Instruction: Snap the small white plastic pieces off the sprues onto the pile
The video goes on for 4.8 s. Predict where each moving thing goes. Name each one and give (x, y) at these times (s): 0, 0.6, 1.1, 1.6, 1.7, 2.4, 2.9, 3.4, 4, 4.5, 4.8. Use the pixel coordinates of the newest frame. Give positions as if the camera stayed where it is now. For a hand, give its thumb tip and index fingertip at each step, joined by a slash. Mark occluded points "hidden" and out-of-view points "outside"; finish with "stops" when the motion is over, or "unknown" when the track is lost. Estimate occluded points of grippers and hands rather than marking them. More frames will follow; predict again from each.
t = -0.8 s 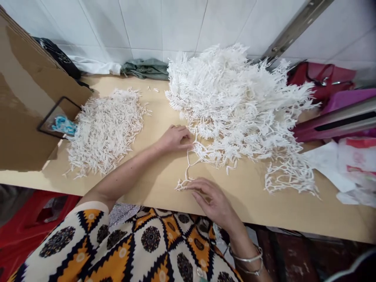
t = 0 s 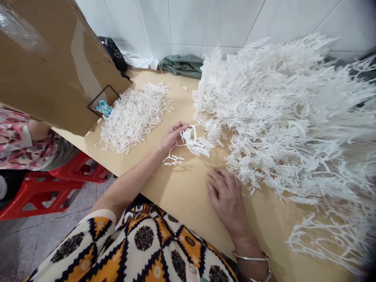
white branching plastic sprue: (191, 144) (180, 156) (164, 153) (164, 159) (170, 153) (179, 158) (178, 164) (177, 168) (179, 161) stops
left hand: (189, 125)/(187, 129) (182, 146)/(183, 149) (158, 146)/(162, 146) (161, 149)/(168, 148) (155, 141)/(165, 142) (187, 178)/(204, 164) (180, 177)/(178, 180) (169, 143)/(170, 136) (167, 137)/(170, 134) (168, 138)/(171, 136) (173, 151)/(176, 143)
right hand: (210, 183)/(209, 174) (205, 164)/(206, 147) (202, 145)/(205, 131) (168, 147)/(172, 153) (174, 140)/(179, 147) (183, 147)/(191, 137) (187, 154)/(189, 147) (180, 154)/(178, 150) (179, 146)/(179, 144) (179, 147)/(178, 145) (177, 147)/(176, 147)

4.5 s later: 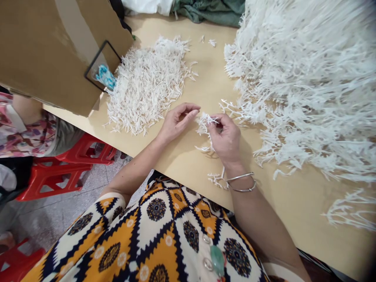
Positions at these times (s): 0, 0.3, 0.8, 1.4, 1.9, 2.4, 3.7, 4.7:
left hand: (199, 112)/(200, 110) (207, 129)/(207, 119) (204, 119)/(202, 115) (201, 125)/(202, 124) (197, 122)/(200, 120) (179, 104)/(182, 100) (206, 116)/(201, 119) (209, 120)/(204, 122)

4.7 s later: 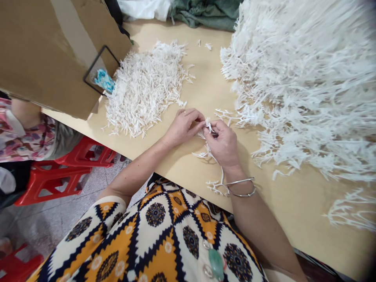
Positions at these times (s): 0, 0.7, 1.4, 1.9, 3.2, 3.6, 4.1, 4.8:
white branching plastic sprue: (208, 146) (207, 145) (209, 148) (208, 144) (205, 147) (201, 154) (210, 147) (215, 144)
left hand: (206, 122)/(202, 124) (202, 117)/(199, 121) (201, 117)/(202, 110) (205, 117)/(202, 120) (203, 121)/(206, 121) (194, 115)/(200, 112) (195, 111)/(199, 105) (201, 114)/(202, 110)
right hand: (204, 129)/(204, 129) (205, 126)/(206, 131) (206, 127)/(206, 130) (203, 126)/(202, 129) (205, 125)/(203, 129) (199, 132)/(198, 135) (211, 123)/(213, 124) (218, 119)/(222, 119)

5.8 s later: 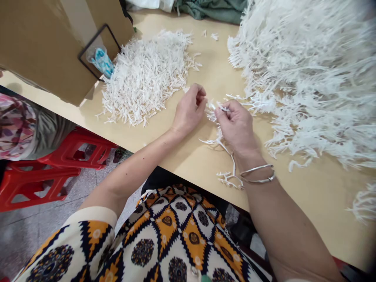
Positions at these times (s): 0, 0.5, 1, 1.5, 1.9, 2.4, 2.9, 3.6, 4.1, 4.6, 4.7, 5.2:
white branching plastic sprue: (219, 135) (226, 133) (220, 133) (218, 134) (214, 141) (221, 135) (219, 135) (216, 138) (216, 138) (226, 134) stops
left hand: (204, 99)/(204, 97) (232, 111)/(225, 105) (216, 104)/(215, 100) (209, 104)/(210, 97) (197, 95)/(199, 88) (223, 105)/(214, 98) (220, 100)/(210, 110) (205, 85)/(200, 96) (212, 92)/(199, 107) (200, 88)/(197, 91) (204, 87)/(201, 93) (225, 105)/(218, 105)
right hand: (212, 108)/(220, 116) (224, 102)/(225, 110) (215, 107)/(220, 114) (211, 110)/(216, 117) (208, 115)/(213, 121) (221, 109)/(225, 116) (218, 111)/(222, 117) (212, 114)/(216, 120) (211, 116)/(216, 122) (222, 106)/(229, 111) (223, 105)/(228, 109) (221, 108)/(226, 111)

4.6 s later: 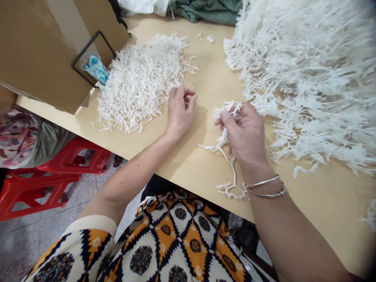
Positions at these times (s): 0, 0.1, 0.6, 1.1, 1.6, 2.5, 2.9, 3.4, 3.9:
white branching plastic sprue: (224, 139) (224, 140) (222, 139) (219, 141) (223, 140) (236, 135) (226, 139) (219, 146) (253, 137)
left hand: (196, 92)/(193, 95) (200, 92)/(197, 98) (222, 110)/(216, 110) (210, 104)/(205, 113) (195, 101)/(201, 92) (220, 111)/(213, 118) (221, 110)/(213, 112) (194, 96)/(189, 94) (233, 181)/(229, 174)
right hand: (220, 111)/(227, 116) (220, 110)/(226, 114) (219, 113)/(224, 116) (213, 112)/(218, 119) (224, 109)/(230, 114) (242, 101)/(248, 105) (218, 112)/(227, 116) (213, 118)/(217, 120) (257, 99)/(268, 104)

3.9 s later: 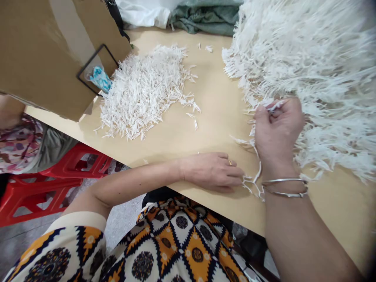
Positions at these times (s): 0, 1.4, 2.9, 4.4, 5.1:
white branching plastic sprue: (254, 144) (237, 145) (225, 144) (221, 139) (224, 138)
left hand: (235, 189)/(230, 181) (213, 123)/(215, 123) (228, 121)/(220, 118) (224, 116)/(214, 121) (216, 109)/(209, 99)
right hand: (257, 107)/(268, 111) (261, 105)/(246, 97) (226, 125)/(223, 123) (220, 122)/(219, 119) (228, 113)/(229, 109)

